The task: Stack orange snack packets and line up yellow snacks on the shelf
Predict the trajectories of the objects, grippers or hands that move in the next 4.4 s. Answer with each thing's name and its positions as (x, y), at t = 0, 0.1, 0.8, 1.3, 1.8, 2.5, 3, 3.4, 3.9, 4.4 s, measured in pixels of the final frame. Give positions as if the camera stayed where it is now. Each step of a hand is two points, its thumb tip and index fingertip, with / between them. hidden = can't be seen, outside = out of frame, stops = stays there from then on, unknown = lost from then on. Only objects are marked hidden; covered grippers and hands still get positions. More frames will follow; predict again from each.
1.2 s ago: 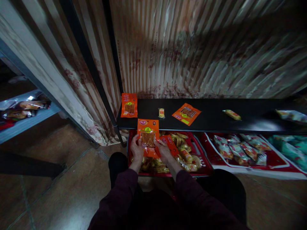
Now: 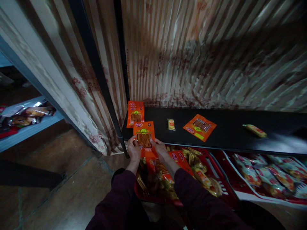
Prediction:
orange snack packet: (144, 139) (143, 138) (139, 130) (138, 125) stops
left hand: (135, 141)/(136, 137) (134, 140)/(135, 136) (130, 133)/(132, 128) (130, 128)/(132, 123) (131, 126)/(131, 122) (135, 127)/(133, 121) (139, 128)/(135, 122) stops
right hand: (150, 139)/(148, 138) (149, 138)/(147, 137) (144, 130)/(143, 130) (144, 125)/(142, 124) (143, 125)/(142, 124) (144, 126)/(144, 120) (142, 125)/(141, 118) (137, 120)/(136, 115) (136, 120)/(135, 114) (145, 147)/(140, 141)

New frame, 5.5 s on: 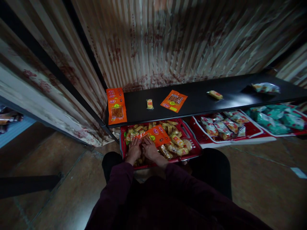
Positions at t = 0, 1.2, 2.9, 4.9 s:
orange snack packet: (156, 136) (154, 139) (151, 141) (151, 147)
left hand: (139, 147)/(140, 140) (136, 145)/(136, 144) (141, 146)/(139, 147) (139, 135)/(139, 136)
right hand: (143, 149)/(141, 145) (152, 147)/(148, 145) (158, 145)/(159, 143) (158, 140)/(158, 139)

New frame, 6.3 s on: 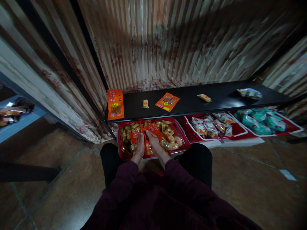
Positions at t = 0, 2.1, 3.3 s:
left hand: (142, 133)/(143, 131) (136, 137)/(141, 136) (138, 135)/(141, 134)

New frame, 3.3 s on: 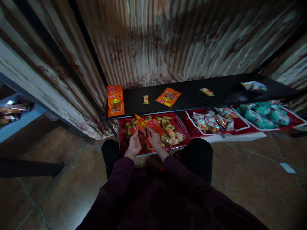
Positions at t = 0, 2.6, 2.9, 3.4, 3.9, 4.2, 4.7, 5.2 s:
orange snack packet: (143, 131) (139, 127) (135, 125) (126, 122) (120, 119) (119, 117) (118, 114) (118, 111)
left hand: (139, 131)/(141, 130) (136, 132)/(133, 125) (131, 130)/(129, 123) (122, 126)/(120, 120) (116, 123)/(115, 117) (114, 120)/(113, 114) (112, 116)/(111, 111) (112, 113)/(112, 108)
right hand: (148, 132)/(144, 127) (143, 126)/(142, 126) (139, 123)/(138, 124) (129, 120)/(129, 121) (124, 117)/(123, 119) (123, 115)/(123, 115) (123, 112)/(124, 113) (123, 111)/(125, 111)

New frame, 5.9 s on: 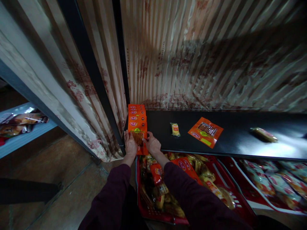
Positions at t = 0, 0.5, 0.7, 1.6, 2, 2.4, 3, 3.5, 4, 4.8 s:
left hand: (132, 139)/(132, 132) (142, 136)/(139, 129) (142, 137)/(139, 129) (143, 136)/(139, 128) (143, 135)/(138, 127) (142, 133)/(137, 126) (140, 133)/(135, 125) (138, 128)/(134, 122) stops
right hand: (144, 139)/(147, 134) (146, 135)/(149, 130) (146, 132)/(148, 125) (144, 122)/(146, 121) (145, 122)/(144, 121) (145, 121)/(145, 122) (143, 119)/(147, 117) (142, 117)/(146, 114) (142, 117)/(146, 115) (143, 114)/(146, 111)

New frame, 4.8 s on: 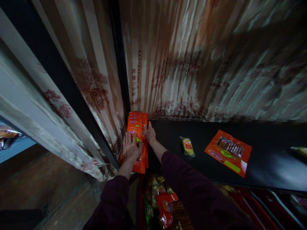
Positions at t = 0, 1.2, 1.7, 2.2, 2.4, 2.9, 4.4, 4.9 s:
left hand: (139, 142)/(135, 133) (139, 141)/(135, 133) (140, 142)/(138, 133) (141, 143)/(140, 133) (140, 141)/(137, 133) (138, 130)/(134, 124) (168, 189)/(170, 178) (174, 220)/(169, 201)
right hand: (145, 125)/(149, 122) (145, 132)/(146, 127) (144, 135)/(147, 126) (143, 136)/(145, 127) (144, 135)/(145, 128) (144, 128)/(146, 122) (175, 192)/(165, 176) (187, 225)/(178, 213)

